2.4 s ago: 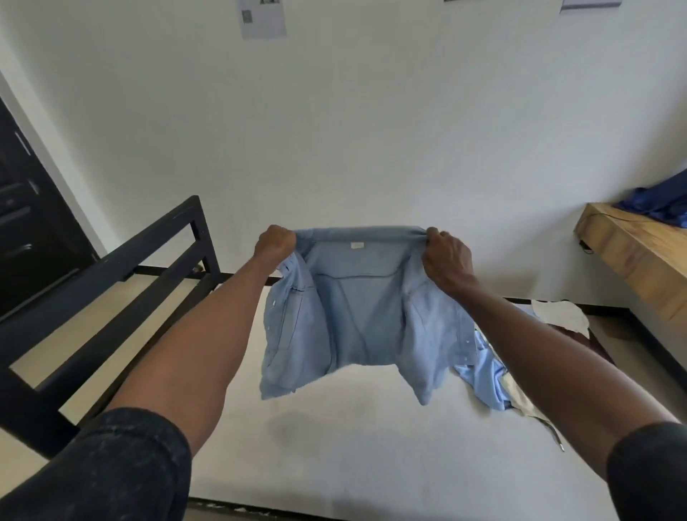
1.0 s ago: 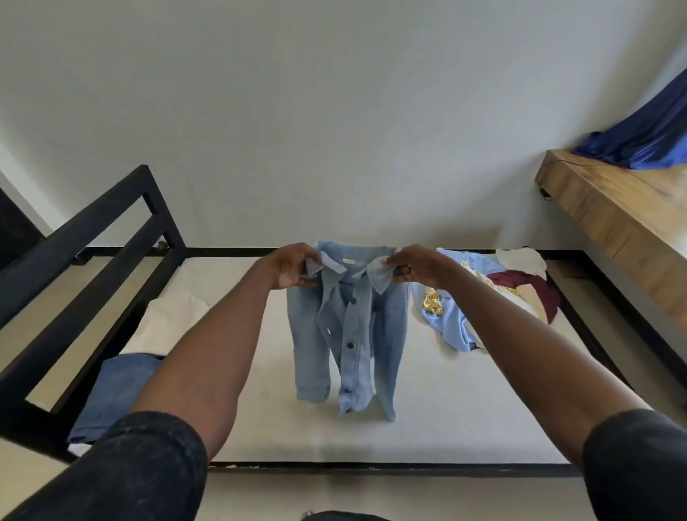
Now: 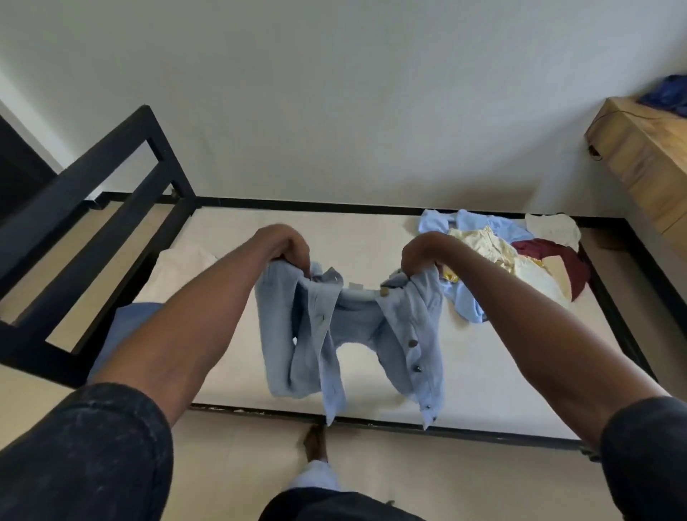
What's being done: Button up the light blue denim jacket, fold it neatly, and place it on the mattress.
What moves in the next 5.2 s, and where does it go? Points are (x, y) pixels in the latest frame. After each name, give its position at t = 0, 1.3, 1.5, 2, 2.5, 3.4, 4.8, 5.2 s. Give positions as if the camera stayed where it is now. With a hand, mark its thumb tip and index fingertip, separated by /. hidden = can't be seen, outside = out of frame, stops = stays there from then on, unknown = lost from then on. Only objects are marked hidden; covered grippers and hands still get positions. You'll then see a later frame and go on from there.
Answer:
light blue denim jacket: (352, 322) (340, 302) stops
left hand: (307, 281)/(290, 280) (362, 341)/(354, 339) (356, 349)/(352, 342) (344, 334)/(349, 338) (341, 335)/(346, 338) (345, 337)/(344, 334) (349, 328)/(346, 335) (346, 328)/(345, 333)
right hand: (410, 270)/(420, 279) (367, 343)/(371, 335) (366, 346)/(376, 335) (370, 337)/(368, 338) (356, 336)/(350, 336) (351, 332)/(343, 333) (357, 333)/(350, 331) (350, 328)/(351, 333)

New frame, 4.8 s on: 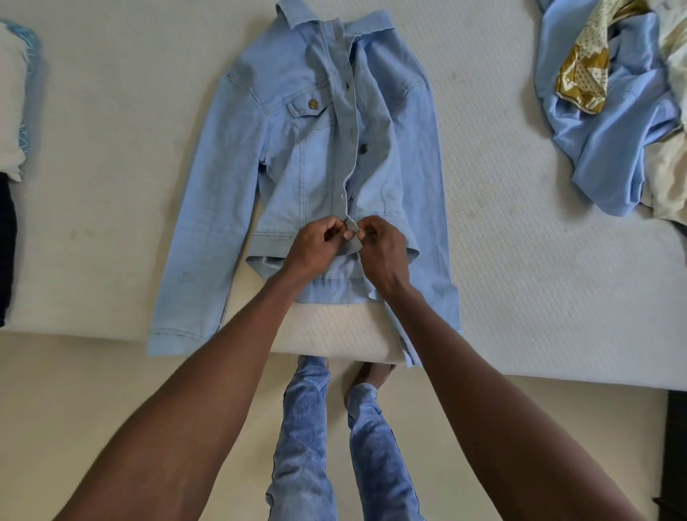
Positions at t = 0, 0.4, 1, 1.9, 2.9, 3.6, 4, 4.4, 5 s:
left hand: (352, 229)/(345, 240) (346, 226)/(344, 236) (342, 228)/(342, 237) (377, 218)/(350, 223) (340, 225)/(343, 228) (351, 226)/(352, 215) (338, 227)/(341, 220) (343, 222)/(338, 225) (349, 227)/(350, 232)
right hand: (370, 241)/(355, 236) (354, 228)/(356, 239) (356, 252)/(357, 246) (386, 234)/(379, 223) (370, 227)/(360, 227) (374, 230)/(362, 223) (372, 231)/(358, 227) (361, 224)/(348, 223) (368, 228)/(354, 228)

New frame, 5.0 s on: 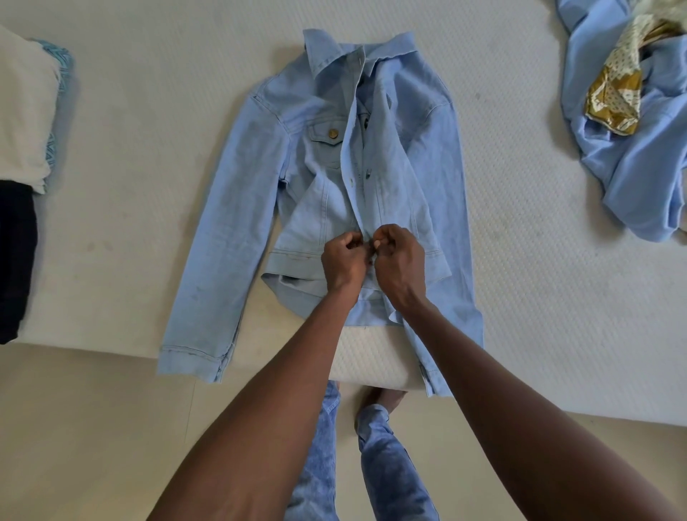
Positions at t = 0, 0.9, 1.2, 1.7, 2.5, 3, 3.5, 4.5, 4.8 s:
light blue denim jacket: (350, 180) (351, 181) (354, 180) (354, 179) (356, 176) (358, 165) stops
left hand: (369, 247)/(370, 252) (375, 250)/(373, 247) (379, 242)/(377, 244) (371, 239)/(376, 241) (350, 194)/(358, 187) (371, 173)/(377, 173) (367, 177)/(374, 184) (368, 180)/(369, 184) (366, 180)/(368, 181)
right hand: (390, 248)/(374, 248) (383, 239)/(379, 249) (388, 238)/(385, 242) (387, 241)/(386, 239) (377, 183)/(372, 179) (385, 188)/(380, 184) (384, 181)/(380, 179) (383, 182)/(380, 177) (376, 185)/(379, 178)

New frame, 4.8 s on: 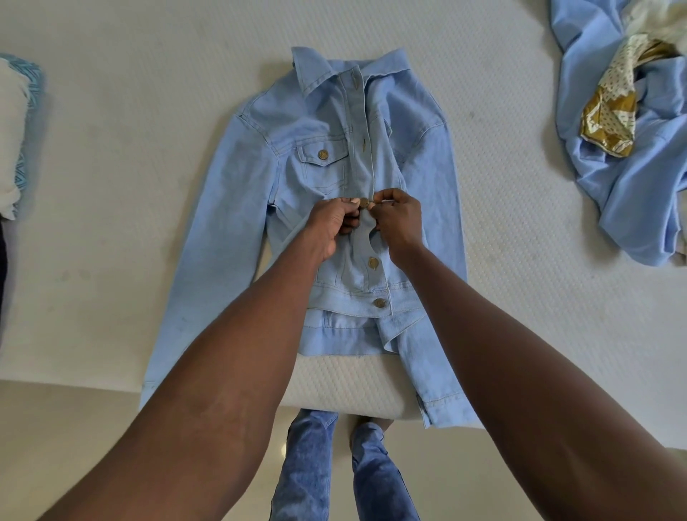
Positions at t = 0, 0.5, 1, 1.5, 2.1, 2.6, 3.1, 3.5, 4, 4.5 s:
light blue denim jacket: (354, 191) (347, 208) (349, 204) (344, 205) (349, 207) stops
left hand: (359, 204)/(361, 206) (352, 153)/(343, 149) (374, 136)/(354, 144) (346, 139)/(344, 142) (350, 145)/(352, 146) (347, 154)/(349, 147) (358, 153)/(352, 151) (349, 146)/(355, 147) (345, 147)/(347, 146) (329, 109)/(332, 112)
right hand: (369, 209)/(373, 204) (375, 195)/(357, 197) (380, 170)/(365, 173) (352, 141)/(347, 147) (372, 154)/(361, 146) (368, 149)/(352, 144) (357, 145)/(359, 152) (361, 145)/(357, 146) (355, 150)/(360, 151) (366, 132)/(362, 148)

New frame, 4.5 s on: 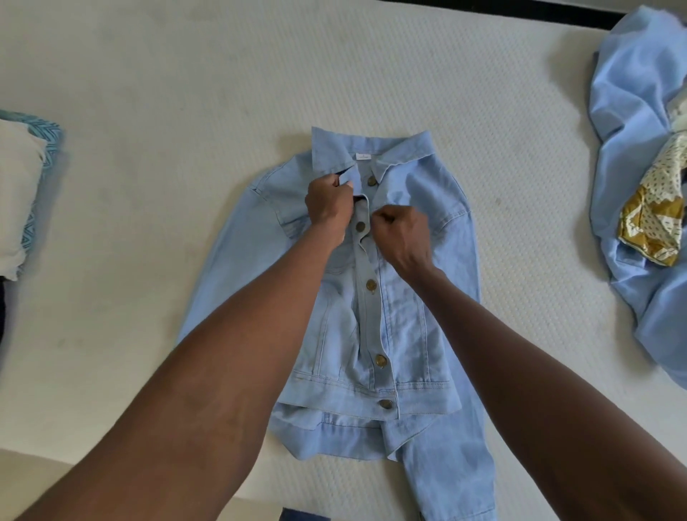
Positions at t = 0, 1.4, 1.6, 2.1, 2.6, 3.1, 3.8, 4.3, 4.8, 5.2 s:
light blue denim jacket: (363, 292) (364, 293) (364, 294) (366, 293) (366, 295) (366, 293) (365, 294) (365, 295) (372, 295) (347, 306)
left hand: (347, 188)/(350, 194) (374, 187)/(372, 183) (374, 190)/(374, 186) (382, 185)/(383, 187) (361, 181)/(372, 191) (370, 184)/(374, 189) (370, 189)/(371, 189) (367, 187)/(370, 191) (387, 312)/(370, 264) (312, 319)/(310, 294)
right hand: (384, 220)/(379, 237) (386, 186)/(371, 183) (387, 187)/(376, 185) (396, 190)/(384, 185) (395, 199)/(381, 188) (393, 189)/(379, 183) (382, 180)/(376, 183) (386, 196)/(375, 191) (413, 331)/(429, 332) (333, 413)/(330, 413)

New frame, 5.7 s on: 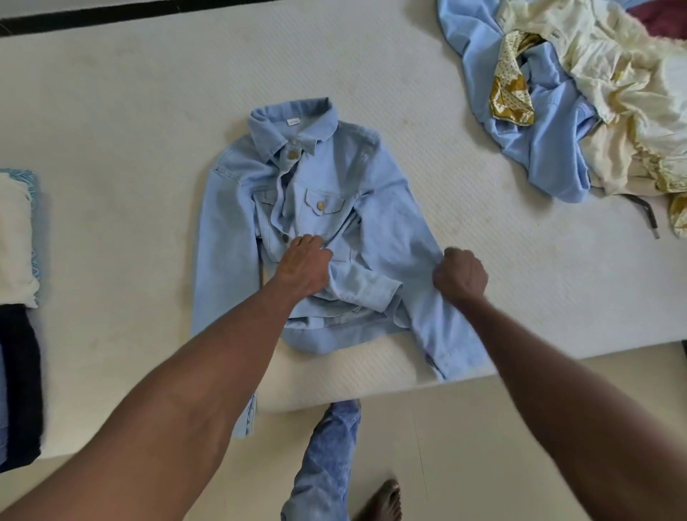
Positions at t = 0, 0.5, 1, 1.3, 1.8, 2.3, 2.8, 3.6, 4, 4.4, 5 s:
light blue denim jacket: (327, 231) (319, 223) (324, 240) (328, 255) (331, 229) (329, 234) (365, 334) hidden hidden hidden hidden
left hand: (320, 264)/(323, 257) (349, 230)/(360, 221) (353, 205)/(366, 194) (381, 229)/(408, 232) (363, 178)/(366, 182) (316, 148)/(332, 145) (204, 215)/(154, 192) unknown
right hand: (447, 268)/(448, 264) (393, 255)/(403, 261) (379, 300)/(386, 333) (348, 330)/(374, 322) (389, 319)/(382, 334) (430, 291)/(423, 291) (593, 334)/(572, 315) unknown

